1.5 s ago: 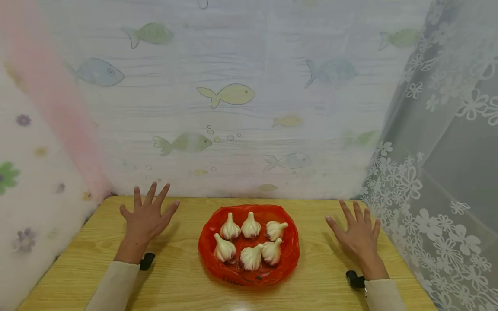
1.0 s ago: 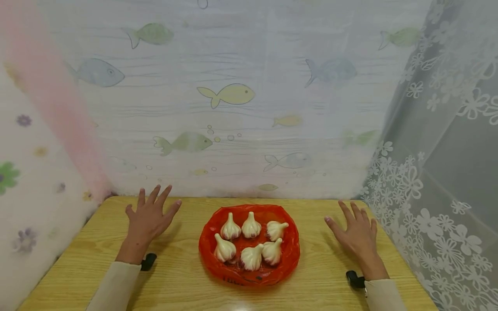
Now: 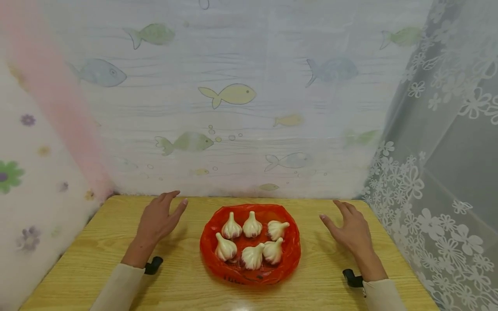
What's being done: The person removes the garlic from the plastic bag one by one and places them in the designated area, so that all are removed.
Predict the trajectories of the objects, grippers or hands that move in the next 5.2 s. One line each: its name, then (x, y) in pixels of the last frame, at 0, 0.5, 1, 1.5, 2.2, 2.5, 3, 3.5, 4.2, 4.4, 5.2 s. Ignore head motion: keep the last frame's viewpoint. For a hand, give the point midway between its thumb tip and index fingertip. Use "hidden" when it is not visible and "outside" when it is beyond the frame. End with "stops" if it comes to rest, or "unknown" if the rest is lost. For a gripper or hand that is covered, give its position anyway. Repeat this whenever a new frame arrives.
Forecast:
white garlic bulb: (273, 252) (273, 252) (273, 252) (273, 252) (273, 252) (273, 252) (273, 252) (272, 252) (271, 253) (271, 252) (272, 237)
left hand: (180, 196) (192, 202) (200, 205) (204, 210) (210, 210) (212, 211) (213, 215) (213, 222) (212, 226) stops
right hand: (326, 209) (318, 208) (305, 211) (294, 216) (274, 230) (267, 238) (267, 247) (266, 252) (263, 253) (263, 252) (265, 240)

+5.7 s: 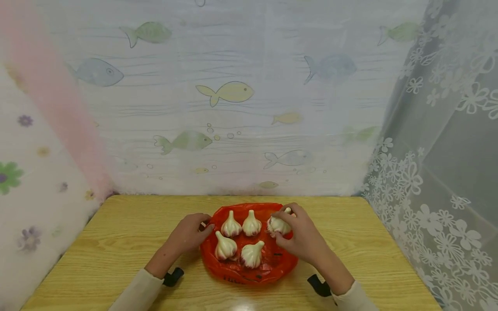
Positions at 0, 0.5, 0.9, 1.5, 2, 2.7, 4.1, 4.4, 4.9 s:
white garlic bulb: (281, 222) (293, 206) (305, 204) (310, 209) (310, 213) stops
right hand: (271, 226) (285, 208) (297, 204) (303, 210) (303, 214) (302, 216) (297, 205) (292, 204) (281, 210)

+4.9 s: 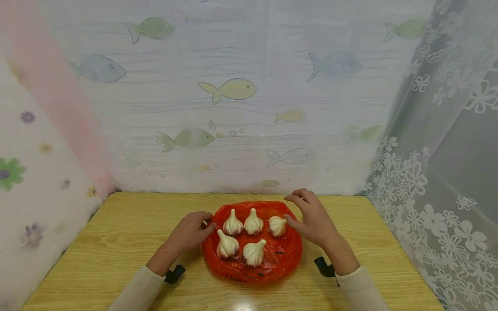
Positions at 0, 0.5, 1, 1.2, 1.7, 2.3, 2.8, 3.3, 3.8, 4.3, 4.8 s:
white garlic bulb: (278, 226) (278, 226) (275, 225) (275, 225) (276, 227) (275, 231) (274, 231) (274, 231) (275, 226) (283, 220) (291, 217)
right hand: (283, 209) (270, 218) (267, 224) (268, 225) (272, 230) (267, 232) (266, 233) (266, 232) (267, 228) (274, 223) (283, 219)

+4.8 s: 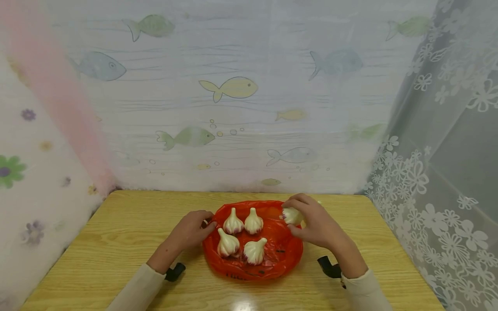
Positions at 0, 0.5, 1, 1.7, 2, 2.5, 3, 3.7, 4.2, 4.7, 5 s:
white garlic bulb: (292, 216) (303, 211) (314, 209) (325, 206) (329, 206) (336, 209) (336, 212) (335, 218) stops
right hand: (283, 217) (294, 213) (303, 210) (315, 207) (320, 206) (327, 208) (328, 212) (327, 219) stops

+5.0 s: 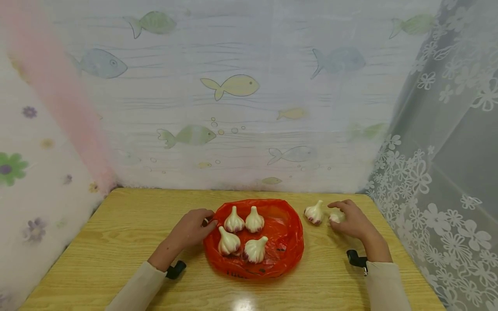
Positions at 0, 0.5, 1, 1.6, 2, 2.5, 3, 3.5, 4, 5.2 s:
right hand: (326, 215) (326, 213) (327, 211) (326, 202) (318, 200) (299, 204) (277, 216) (258, 231) (248, 245) (245, 253)

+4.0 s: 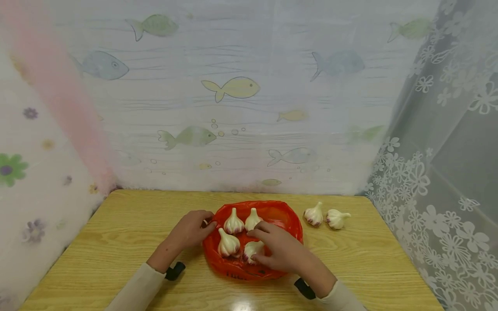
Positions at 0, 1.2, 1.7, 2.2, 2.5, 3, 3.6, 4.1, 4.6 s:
white garlic bulb: (254, 251) (252, 253) (255, 249) (260, 245) (265, 241) (274, 234) (284, 227) (293, 221) (308, 212)
right hand: (247, 247) (245, 254) (248, 252) (254, 246) (258, 243) (266, 237) (275, 231) (285, 225) (299, 214)

